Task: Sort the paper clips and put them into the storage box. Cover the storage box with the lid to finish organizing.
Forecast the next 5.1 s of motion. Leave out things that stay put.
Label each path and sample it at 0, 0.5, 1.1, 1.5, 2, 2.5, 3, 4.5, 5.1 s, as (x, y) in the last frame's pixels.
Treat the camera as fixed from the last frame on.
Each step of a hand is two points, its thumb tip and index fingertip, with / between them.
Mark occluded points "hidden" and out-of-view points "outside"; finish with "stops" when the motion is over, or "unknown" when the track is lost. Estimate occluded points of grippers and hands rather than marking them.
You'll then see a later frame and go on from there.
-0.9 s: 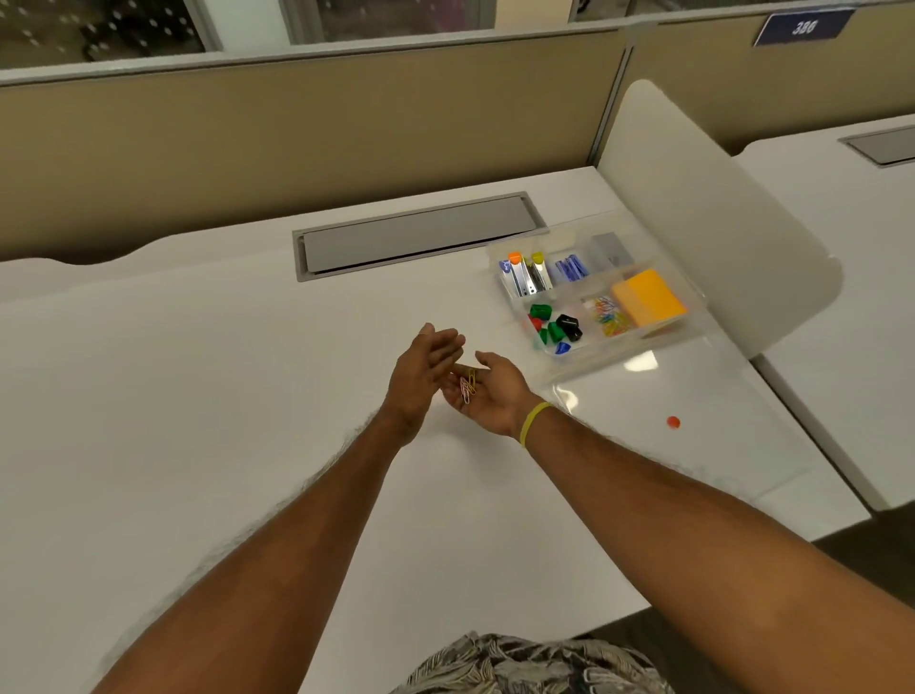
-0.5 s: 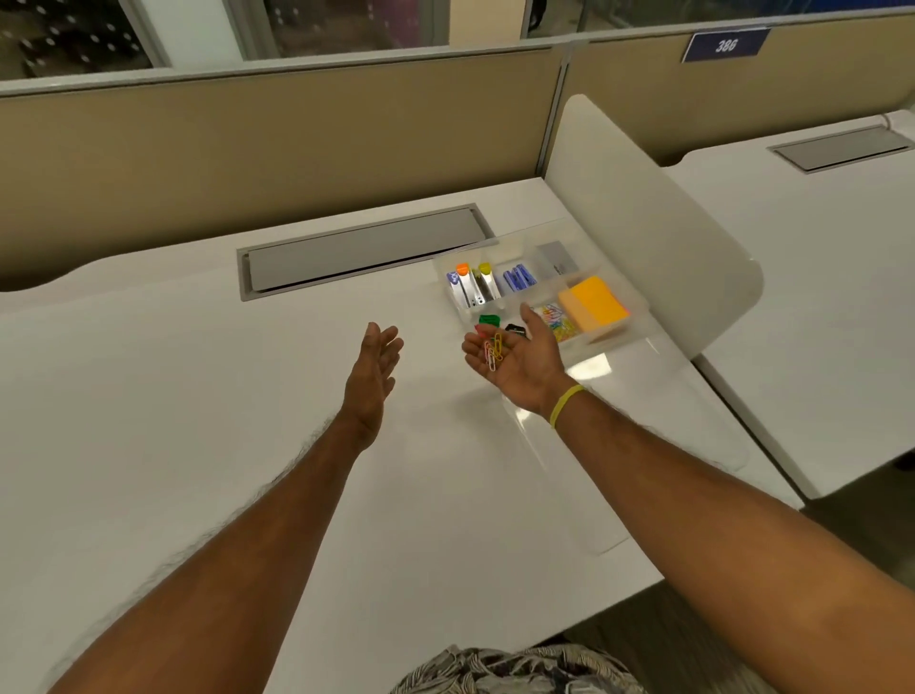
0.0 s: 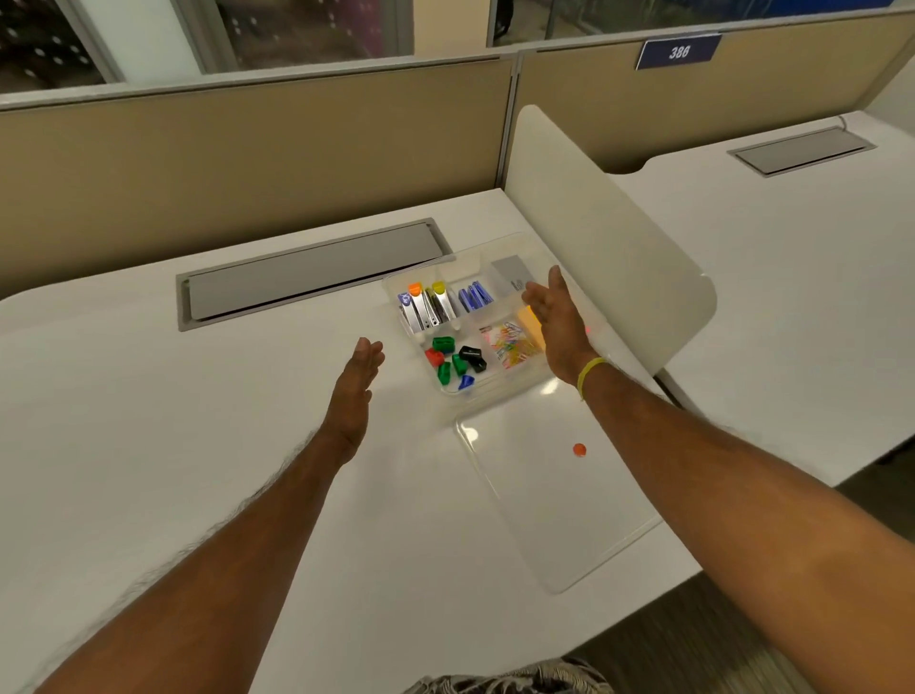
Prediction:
clear plastic lid with red sticker: (575, 464) (575, 464) (575, 464) (575, 464) (585, 466) (578, 491) (554, 436) (496, 307) (495, 306)
left hand: (363, 347)/(381, 346) (382, 365)/(374, 352) (441, 488)/(403, 422) (497, 503)/(454, 438) (504, 513)/(474, 449) (479, 470)/(449, 448) (434, 409)/(417, 382) (445, 303)/(399, 281) (459, 303)/(414, 279)
right hand: (551, 274)/(524, 285) (484, 327)/(491, 308) (491, 460)/(501, 389) (555, 456)/(569, 401) (616, 416)/(653, 396) (628, 409)/(651, 432) (622, 353)/(628, 364) (524, 266)/(530, 237) (517, 275)/(524, 245)

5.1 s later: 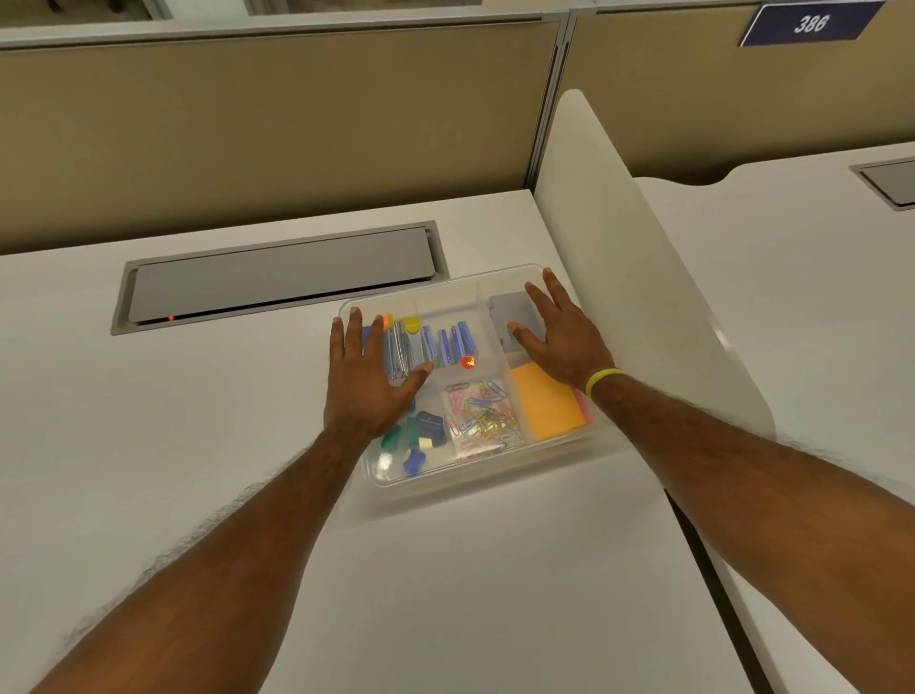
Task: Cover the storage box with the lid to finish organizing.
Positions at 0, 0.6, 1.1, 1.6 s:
left hand: (423, 359)/(378, 315) (459, 416)/(424, 357) (462, 429)/(426, 366) (443, 386)/(384, 319)
right hand: (512, 325)/(531, 283) (524, 370)/(540, 324) (531, 393)/(550, 342) (527, 396)/(549, 341)

